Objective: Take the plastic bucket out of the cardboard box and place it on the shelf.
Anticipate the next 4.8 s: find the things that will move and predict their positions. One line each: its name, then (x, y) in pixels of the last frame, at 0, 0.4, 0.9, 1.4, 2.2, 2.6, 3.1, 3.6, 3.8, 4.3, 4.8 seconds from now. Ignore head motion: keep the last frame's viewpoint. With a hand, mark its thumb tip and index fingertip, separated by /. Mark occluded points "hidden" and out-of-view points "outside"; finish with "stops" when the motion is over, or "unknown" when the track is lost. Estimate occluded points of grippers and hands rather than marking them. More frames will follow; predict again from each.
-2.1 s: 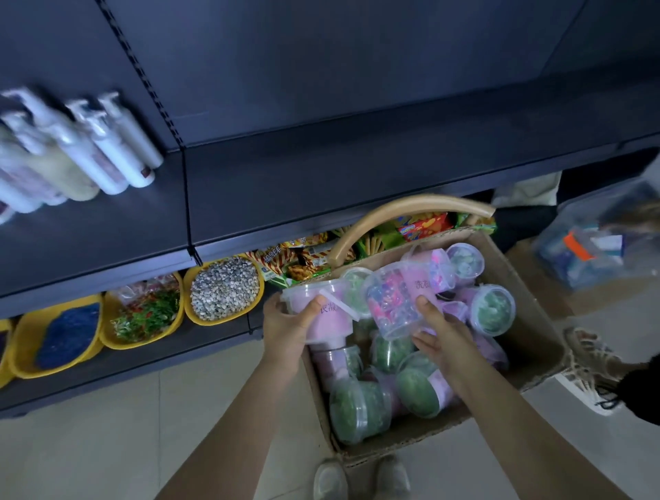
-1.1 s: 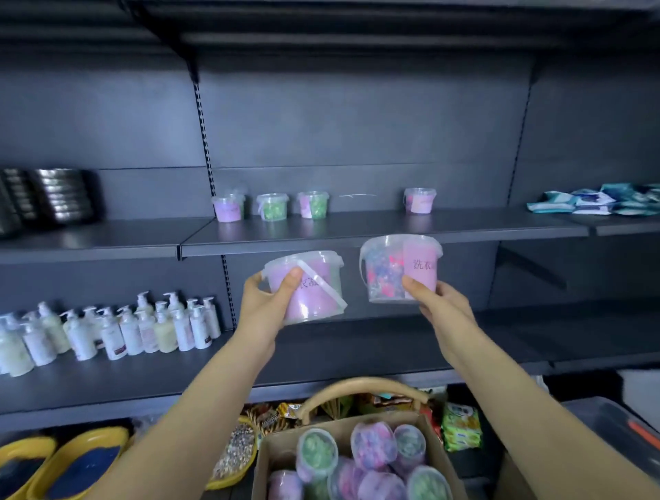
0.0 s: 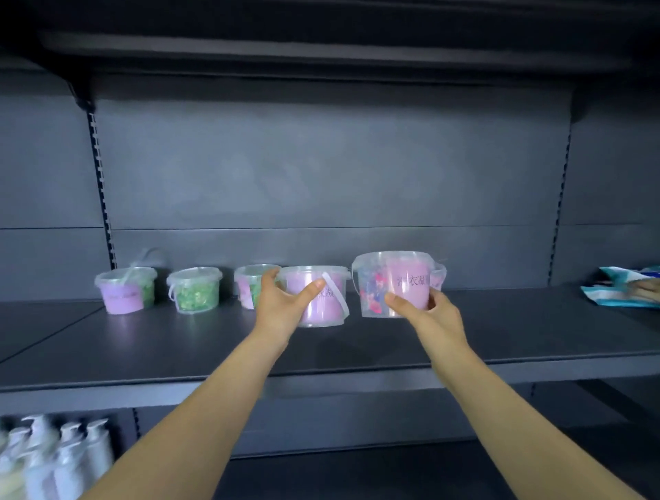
clear bucket of green pods with pink label: (316, 296) (331, 285) (325, 288) stops
clear bucket of pink and blue pods: (393, 283) (390, 270) (384, 268) (375, 273) (461, 294) (508, 289) (494, 278) (462, 278) (458, 279) stops
left hand: (321, 278)/(279, 263) (340, 271)/(303, 260) (337, 288)/(304, 276) (327, 292)/(302, 276) (453, 288)/(429, 280) (501, 287)/(487, 279) (491, 278)/(474, 272) (450, 277)/(428, 274) (452, 283)/(435, 278) (451, 289)/(434, 280) (424, 295)/(411, 288)
right hand: (388, 292)/(404, 284) (387, 276)/(397, 272) (381, 274)/(389, 271) (370, 281)/(379, 275) (458, 316)/(463, 298) (516, 304)/(516, 288) (499, 291)/(500, 274) (467, 290)/(470, 272) (461, 295)/(462, 279) (468, 299)/(467, 289) (503, 305)/(500, 290)

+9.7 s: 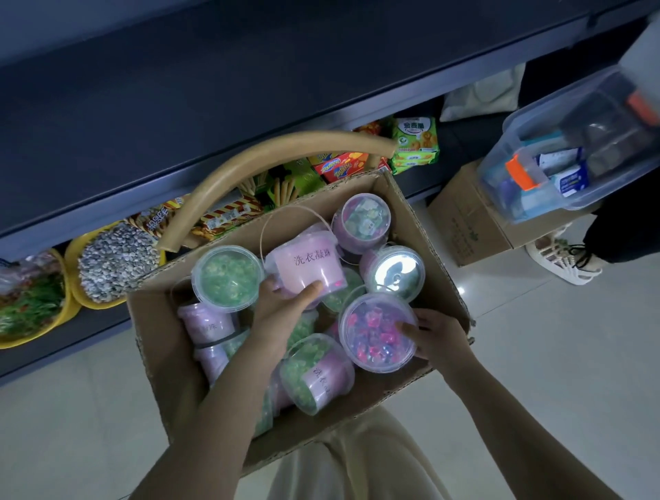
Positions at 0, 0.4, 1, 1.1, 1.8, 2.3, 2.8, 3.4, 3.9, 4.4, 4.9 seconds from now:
clear bucket of pink and blue pods: (377, 330) (335, 298) (337, 292) (337, 293) (402, 296) hidden hidden hidden hidden hidden hidden
clear bucket of pink and blue pods with pink label: (307, 265) (272, 301) (272, 289) (271, 292) (244, 333) hidden hidden hidden hidden hidden hidden
left hand: (324, 281)/(293, 277) (284, 323)/(246, 293) (277, 293)/(250, 278) (277, 297)/(253, 281) (271, 362)/(209, 295) unknown
right hand: (394, 326)/(396, 320) (331, 322)/(350, 320) (316, 311)/(369, 274) (318, 308)/(368, 273) (401, 332)/(416, 256) unknown

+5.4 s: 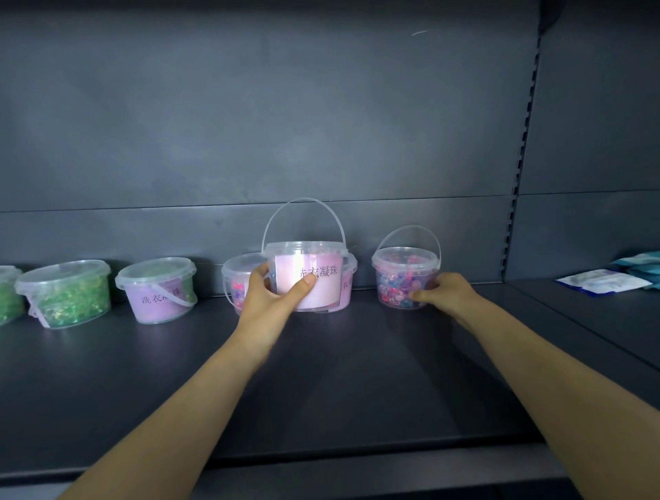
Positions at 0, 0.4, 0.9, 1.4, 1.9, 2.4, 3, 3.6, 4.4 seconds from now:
clear bucket of pink and blue pods: (405, 276) (405, 271) (404, 263) (415, 278) (414, 278) (411, 279) (387, 294) (387, 294) hidden
clear bucket of pink and blue pods with pink label: (306, 275) (393, 278) (468, 292) (490, 267) (474, 273) (475, 276) (475, 276) (475, 276) hidden
left hand: (320, 277)/(282, 260) (404, 283)/(375, 261) (471, 292)/(436, 274) (426, 265)/(408, 248) (423, 268)/(407, 256) (398, 272)/(389, 255) (32, 414)/(60, 359) unknown
right hand: (408, 298)/(416, 291) (417, 270)/(422, 256) (480, 287)/(488, 276) (488, 265)/(504, 259) (469, 278)/(491, 272) (482, 309)/(498, 299) (311, 434)/(365, 373) unknown

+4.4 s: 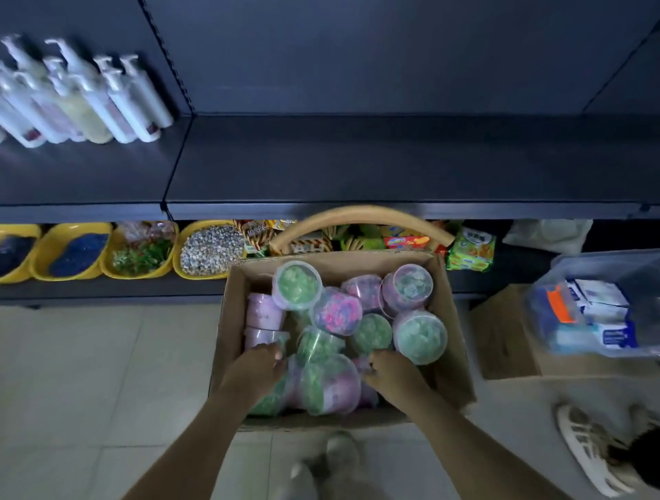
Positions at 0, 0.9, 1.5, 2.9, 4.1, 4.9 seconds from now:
clear bucket of green pods with pink label: (330, 385) (331, 379) (339, 340) (353, 341) outside outside
clear bucket of green pods with pink label: (296, 286) (296, 286) (296, 286) (269, 294) outside outside
left hand: (283, 352)/(279, 355) (271, 335)/(275, 340) (274, 299)/(269, 293) (268, 268)/(268, 260) unknown
right hand: (361, 370)/(372, 377) (320, 354)/(346, 385) (332, 348)/(348, 350) (331, 369)/(380, 330) outside outside

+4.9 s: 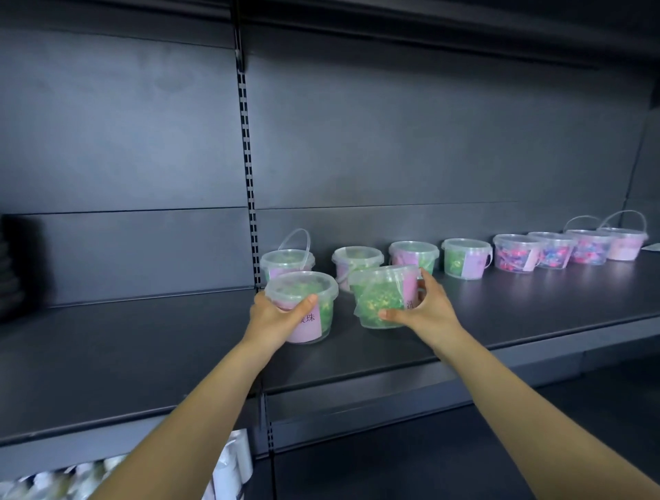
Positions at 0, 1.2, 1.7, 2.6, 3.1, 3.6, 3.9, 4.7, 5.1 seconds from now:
left hand: (322, 297)/(294, 288) (301, 322)/(278, 296) outside outside outside outside outside outside outside
right hand: (378, 316)/(412, 267) (426, 356)/(431, 322) outside outside outside outside outside outside outside

